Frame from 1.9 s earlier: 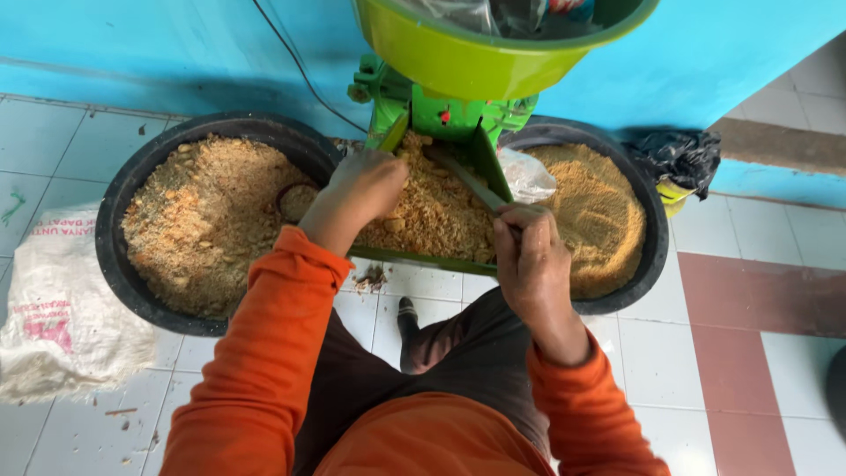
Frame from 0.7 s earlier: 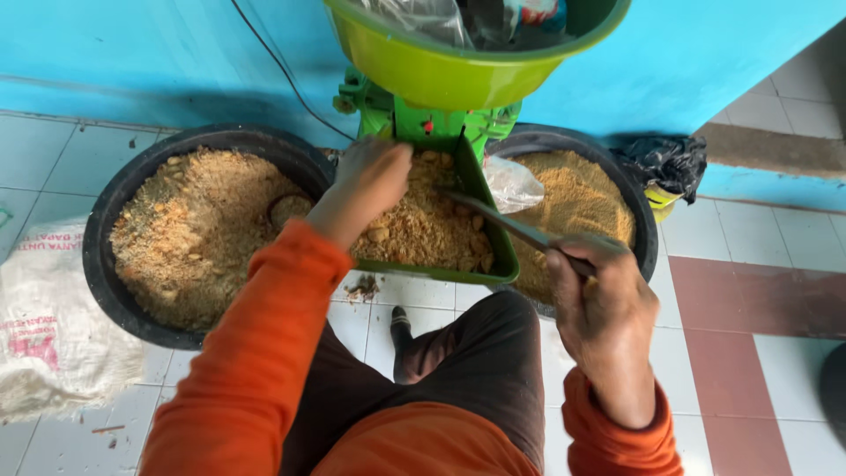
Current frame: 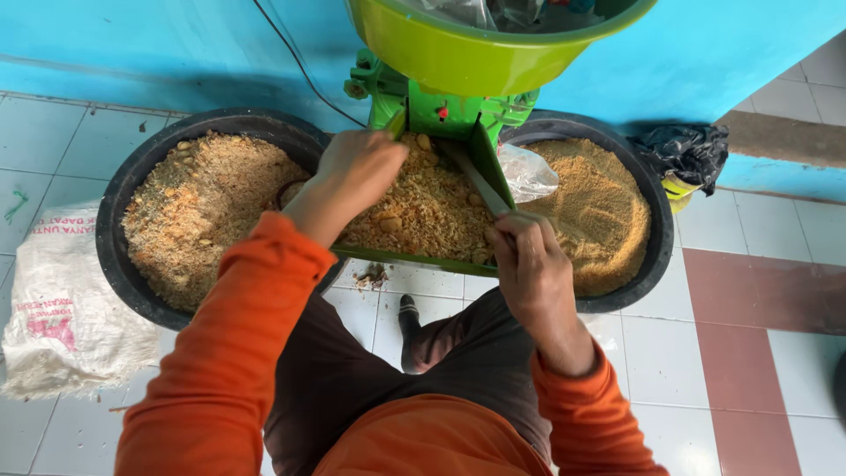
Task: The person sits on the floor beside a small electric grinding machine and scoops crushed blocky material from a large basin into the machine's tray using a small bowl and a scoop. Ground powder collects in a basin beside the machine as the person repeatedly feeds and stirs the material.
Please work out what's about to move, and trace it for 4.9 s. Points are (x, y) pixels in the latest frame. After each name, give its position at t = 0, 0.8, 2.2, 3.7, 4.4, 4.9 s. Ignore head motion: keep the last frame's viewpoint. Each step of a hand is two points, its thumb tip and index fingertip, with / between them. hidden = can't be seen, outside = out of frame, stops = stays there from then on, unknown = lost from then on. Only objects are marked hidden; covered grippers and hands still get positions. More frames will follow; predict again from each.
wooden spatula: (481, 185) (512, 223) (468, 201) (460, 177) (465, 187) (462, 195)
left hand: (381, 161)/(380, 170) (398, 150)/(398, 150) (388, 186)/(381, 187) (387, 192)/(385, 190) (389, 199)/(384, 194) (390, 196)/(376, 198)
right hand: (499, 233)/(513, 231) (545, 269)/(562, 265) (495, 242)/(510, 241) (479, 200)/(507, 191) (486, 225)/(512, 220) (477, 241)/(494, 239)

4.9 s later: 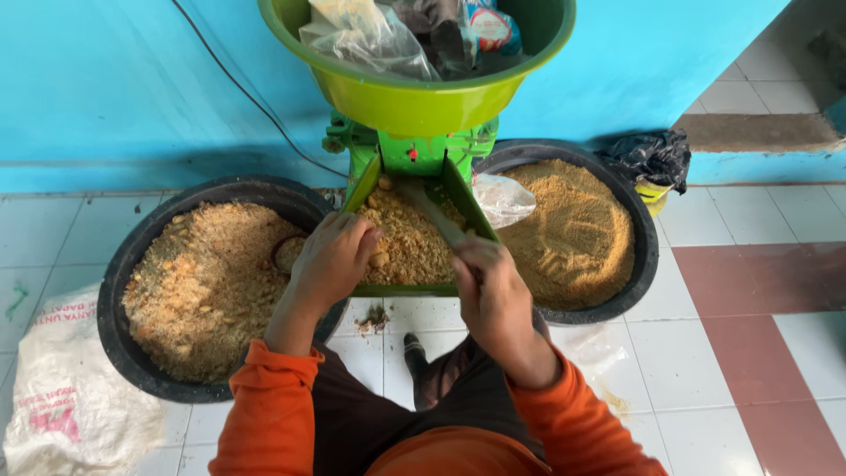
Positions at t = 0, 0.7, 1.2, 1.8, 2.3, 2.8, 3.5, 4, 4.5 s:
wooden spatula: (440, 219) (445, 225) (490, 237) (488, 227) (488, 237) (467, 205) (478, 228) (490, 248) (486, 247)
left hand: (378, 233)/(365, 237) (371, 230)/(364, 228) (210, 383)/(201, 384) (225, 402)/(217, 389) (333, 236)/(338, 229) (347, 239)/(350, 226) (378, 261)/(384, 237) (380, 271)/(377, 256) (365, 271)/(362, 249)
right hand: (461, 260)/(476, 254) (453, 257)/(472, 246) (513, 265)/(537, 259) (513, 245)/(532, 237) (513, 261)/(532, 257) (502, 253)/(521, 243) (487, 284)/(503, 275) (514, 306)/(539, 300) (495, 298)/(514, 286)

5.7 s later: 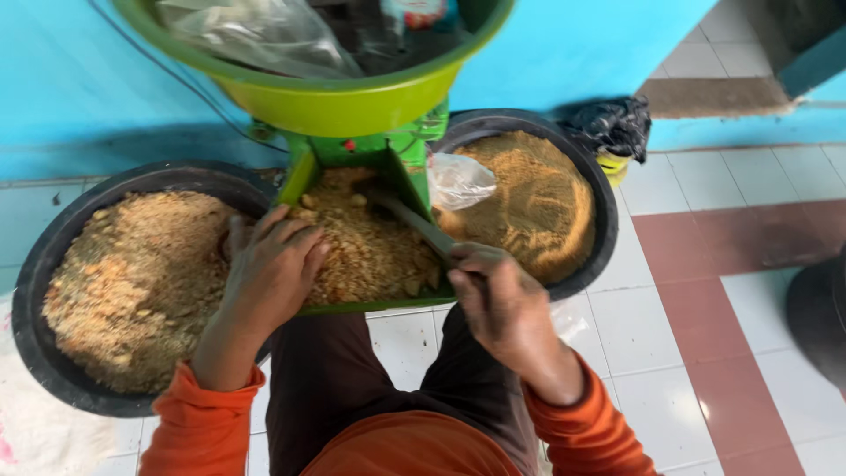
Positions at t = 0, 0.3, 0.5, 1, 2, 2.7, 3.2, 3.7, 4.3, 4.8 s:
wooden spatula: (420, 226) (388, 219) (375, 216) (447, 279) (441, 278) (400, 243) (408, 253) (426, 260) (420, 266) (419, 268)
left hand: (323, 247)/(320, 224) (330, 249)/(322, 228) (332, 248)/(322, 224) (351, 201)/(359, 196) (339, 269)/(346, 250) (344, 268)/(349, 255) (350, 263)/(354, 245) (350, 263)/(351, 244) (347, 266)/(351, 248) (329, 252)/(337, 232)
right hand: (462, 279)/(481, 267) (408, 275)/(421, 263) (398, 268)/(409, 256) (467, 341)/(482, 333) (440, 343)/(472, 324) (409, 308)/(427, 297) (432, 325)/(451, 317) (476, 330)/(493, 324) (483, 336)/(497, 328) (481, 349)/(497, 342)

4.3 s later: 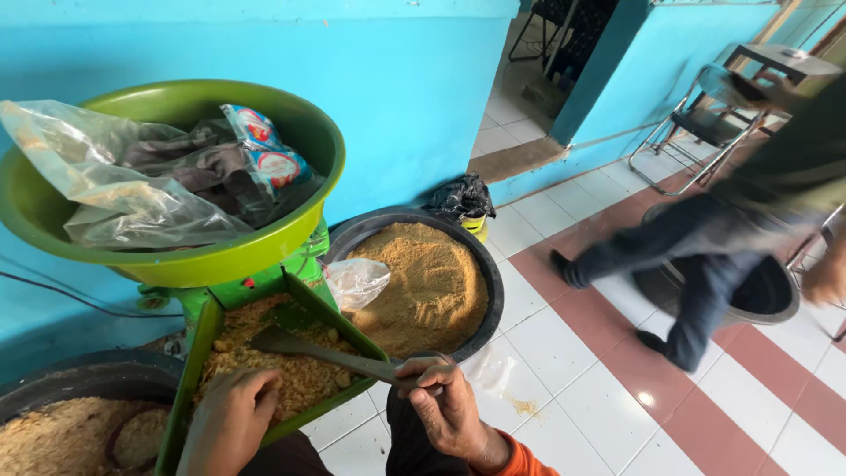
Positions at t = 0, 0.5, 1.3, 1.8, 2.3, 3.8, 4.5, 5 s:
wooden spatula: (341, 358) (341, 361) (344, 367) (351, 368) (354, 363) (375, 370) (285, 344) (335, 352)
left hand: (273, 394)/(273, 376) (252, 387)/(254, 365) (254, 389)/(260, 365) (257, 391)/(268, 373) (256, 393)/(265, 374) (259, 378)/(251, 357) (262, 383)/(252, 357) (261, 387)/(250, 367)
right hand: (413, 394)/(422, 382) (417, 406)/(427, 394) (403, 421)/(416, 402) (411, 419)/(422, 403) (412, 411)/(424, 397) (437, 406)/(451, 392) (334, 384)/(340, 369) (374, 393)/(381, 381)

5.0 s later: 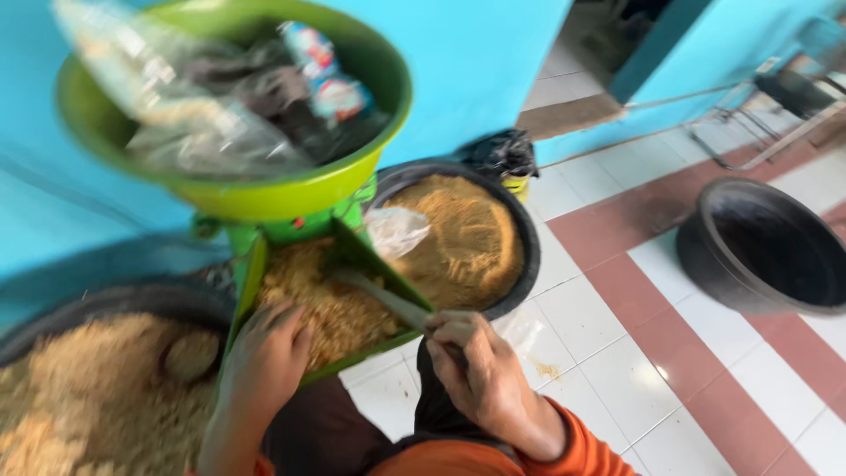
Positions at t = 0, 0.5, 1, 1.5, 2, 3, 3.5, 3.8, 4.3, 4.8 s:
wooden spatula: (391, 301) (390, 302) (358, 281) (326, 290) (385, 291) (365, 283) (352, 298) (357, 281) (331, 285) (416, 306)
left hand: (309, 326)/(299, 305) (275, 342)/(291, 314) (268, 334)/(276, 324) (280, 329)/(278, 316) (281, 336)/(281, 319) (280, 333)/(282, 322) (285, 333)/(286, 320) (285, 334)/(288, 324) (288, 336)/(289, 325) (294, 276)/(293, 275)
right hand: (428, 346)/(438, 335) (414, 345)/(419, 334) (405, 323)/(412, 314) (358, 323)/(363, 314) (426, 328)/(430, 317) (410, 314)/(417, 305) (389, 325)/(400, 316) (384, 311)/(393, 306) (371, 321)/(375, 313) (477, 329)/(486, 318)

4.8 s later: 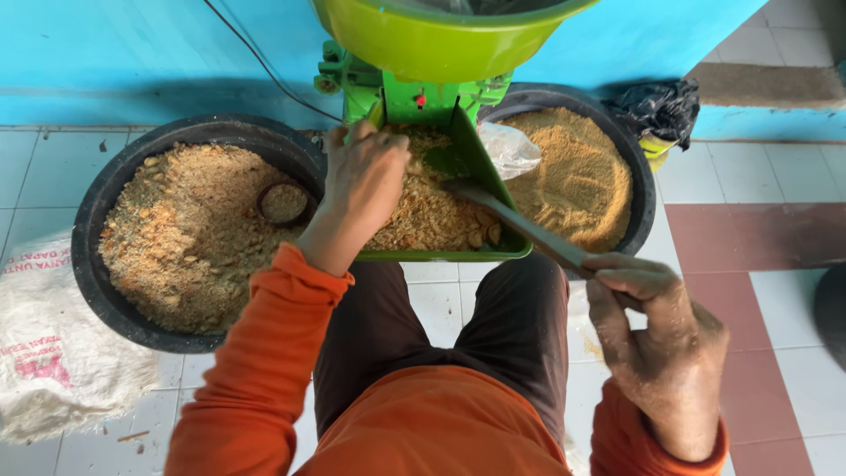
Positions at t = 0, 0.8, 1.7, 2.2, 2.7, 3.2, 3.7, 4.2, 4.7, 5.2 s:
wooden spatula: (529, 230) (466, 174) (483, 189) (473, 189) (446, 168) (506, 213) (486, 205) (437, 184) (425, 177) (462, 171)
left hand: (400, 157)/(399, 156) (357, 189)/(360, 191) (401, 219)/(401, 208) (385, 207)/(382, 202) (381, 207)/(370, 203) (383, 148)/(379, 157) (370, 138)/(391, 126) (373, 199)/(365, 182) (380, 205)/(366, 183) (380, 205)/(365, 183)
right hand: (590, 281)/(608, 274) (494, 219)/(503, 210) (507, 239)/(519, 233) (485, 232)/(498, 227) (474, 219)/(479, 211) (560, 266)/(576, 255) (519, 262)/(535, 251) (448, 245)/(460, 237) (435, 231)/(442, 223) (481, 220)/(486, 215)

